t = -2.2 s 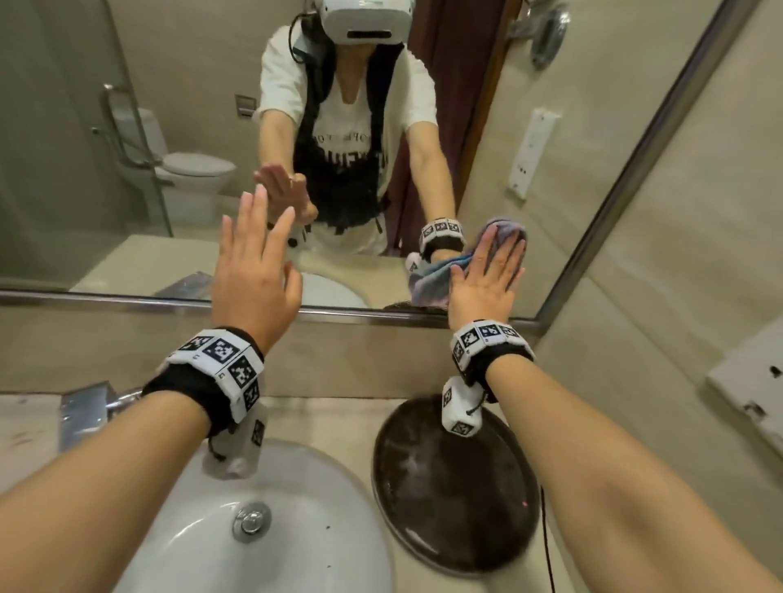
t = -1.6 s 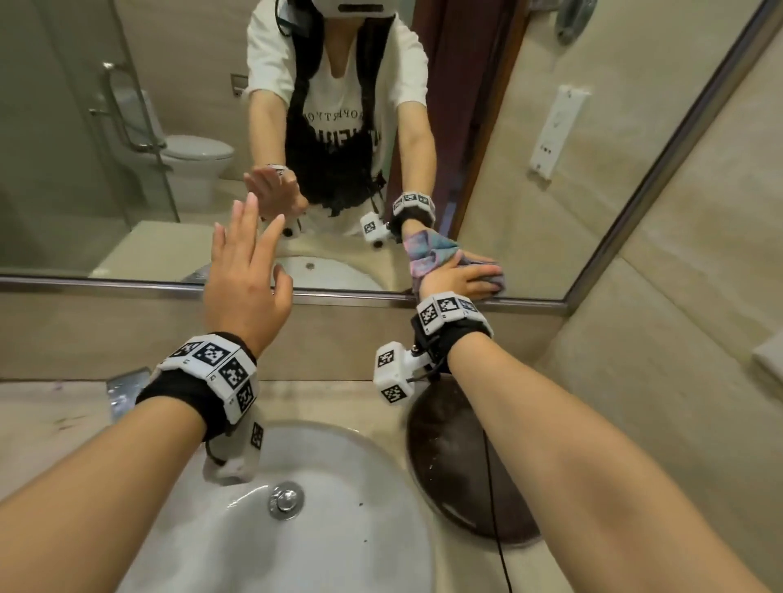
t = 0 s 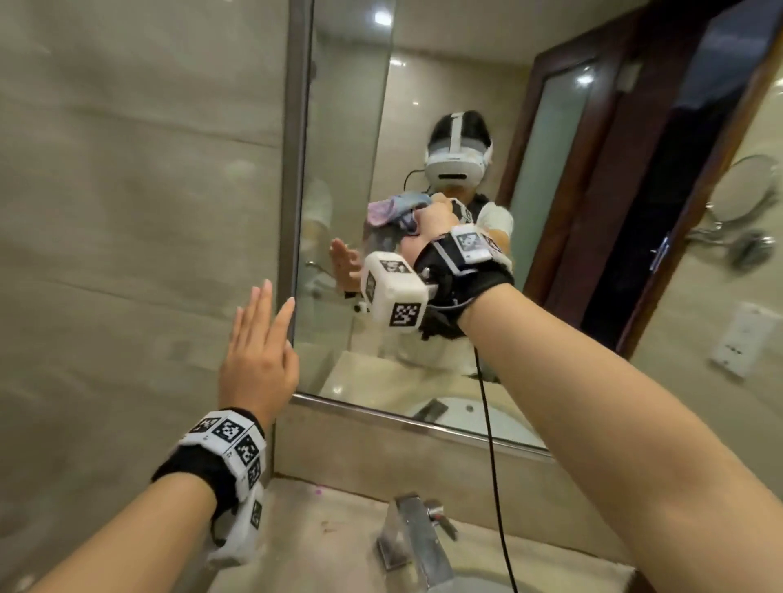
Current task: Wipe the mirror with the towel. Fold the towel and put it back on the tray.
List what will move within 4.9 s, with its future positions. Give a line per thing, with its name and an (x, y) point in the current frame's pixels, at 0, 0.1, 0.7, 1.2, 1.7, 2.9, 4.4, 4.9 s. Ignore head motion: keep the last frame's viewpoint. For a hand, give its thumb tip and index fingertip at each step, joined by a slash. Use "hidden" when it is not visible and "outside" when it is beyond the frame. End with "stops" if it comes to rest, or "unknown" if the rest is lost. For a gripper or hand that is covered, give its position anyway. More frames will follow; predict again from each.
blue and pink striped towel: hidden (412, 209) (521, 235) outside outside outside outside outside
left hand: (282, 343)/(286, 301) (300, 324)/(306, 281) (496, 219)/(482, 176) outside outside outside outside outside

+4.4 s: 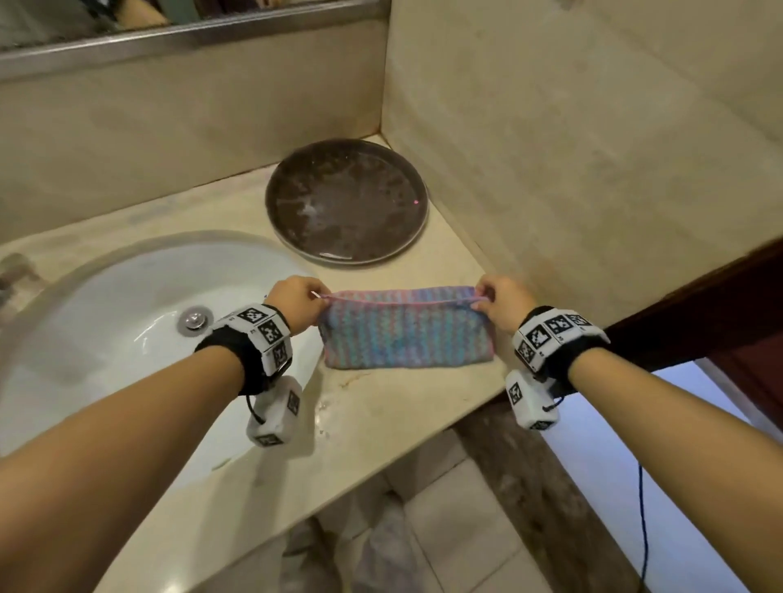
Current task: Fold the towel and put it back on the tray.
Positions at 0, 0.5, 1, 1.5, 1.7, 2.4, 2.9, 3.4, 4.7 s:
blue and pink striped towel: (406, 329) (405, 325) (419, 324) (434, 336) (425, 330) (357, 313) (360, 322) (340, 284) (354, 204)
left hand: (324, 300)/(331, 303) (328, 290)/(330, 281) (446, 285)/(459, 282) (463, 293)/(475, 284) (455, 282)/(464, 276) (306, 296)/(316, 297) (337, 295)/(322, 293) (310, 277)/(314, 261) (325, 218)/(328, 221)
right hand: (473, 305)/(475, 301) (464, 291)/(466, 288) (478, 329)/(495, 346) (487, 347)/(495, 344) (475, 341)/(484, 327) (316, 343)/(330, 333) (386, 287)/(395, 299) (375, 267)/(375, 254) (395, 203)/(383, 205)

